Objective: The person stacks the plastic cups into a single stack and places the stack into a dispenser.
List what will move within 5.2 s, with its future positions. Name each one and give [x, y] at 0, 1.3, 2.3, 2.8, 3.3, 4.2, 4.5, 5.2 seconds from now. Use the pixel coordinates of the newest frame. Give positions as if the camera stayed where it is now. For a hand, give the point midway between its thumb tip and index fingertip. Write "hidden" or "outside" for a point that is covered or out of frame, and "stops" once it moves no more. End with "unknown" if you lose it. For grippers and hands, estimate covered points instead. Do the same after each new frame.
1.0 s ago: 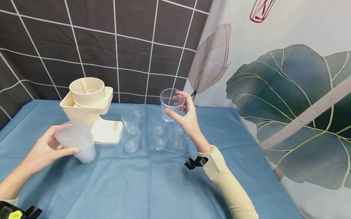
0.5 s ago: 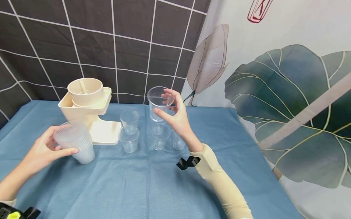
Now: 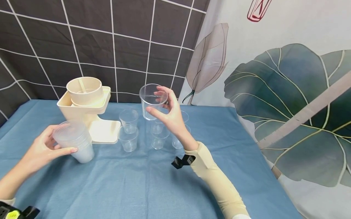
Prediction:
clear plastic cup: [153, 101] [111, 92] [71, 96] [62, 101] [59, 106] [61, 116] [62, 119] [65, 126]
right hand: [154, 97] [113, 90] [75, 93] [66, 99] [64, 102] [66, 111] [67, 114] [69, 120]

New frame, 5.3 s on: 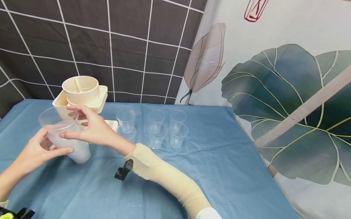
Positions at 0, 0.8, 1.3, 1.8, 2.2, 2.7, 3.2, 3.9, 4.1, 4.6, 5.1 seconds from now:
clear plastic cup: [61, 127] [64, 131] [66, 134] stops
right hand: [65, 120] [68, 125] [67, 126] [67, 127] [67, 127] [67, 128] [75, 125] [100, 120] [107, 118] [126, 117] [144, 114]

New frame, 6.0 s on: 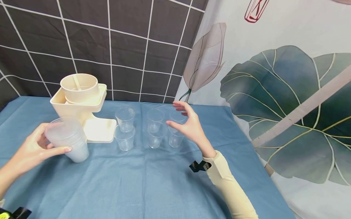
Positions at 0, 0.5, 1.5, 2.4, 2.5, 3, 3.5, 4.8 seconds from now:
right hand: [172, 112] [183, 113] [188, 123] [183, 131] [182, 131] [180, 132] [180, 132] [180, 128]

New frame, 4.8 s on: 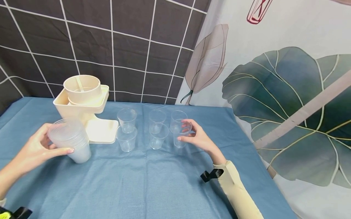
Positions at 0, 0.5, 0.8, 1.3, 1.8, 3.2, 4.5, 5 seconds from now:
clear plastic cup: [180, 133] [179, 130] [175, 128] [165, 124] [155, 121] [123, 110] [95, 109] [82, 108]
right hand: [182, 129] [179, 126] [175, 125] [165, 121] [155, 117] [124, 109] [97, 107] [85, 105]

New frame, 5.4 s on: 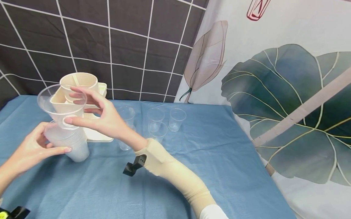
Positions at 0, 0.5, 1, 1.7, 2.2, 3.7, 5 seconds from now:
clear plastic cup: [64, 106] [57, 110] [60, 111] [61, 117] [61, 122] [63, 132] [64, 133]
right hand: [70, 104] [63, 108] [67, 108] [67, 112] [66, 116] [68, 123] [67, 126]

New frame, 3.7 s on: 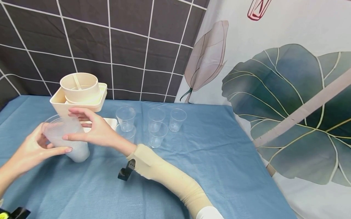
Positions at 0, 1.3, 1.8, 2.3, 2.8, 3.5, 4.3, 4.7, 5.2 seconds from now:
right hand: [68, 123] [68, 126] [74, 127] [86, 127] [101, 122] [127, 119] [154, 116] [164, 115] [176, 113]

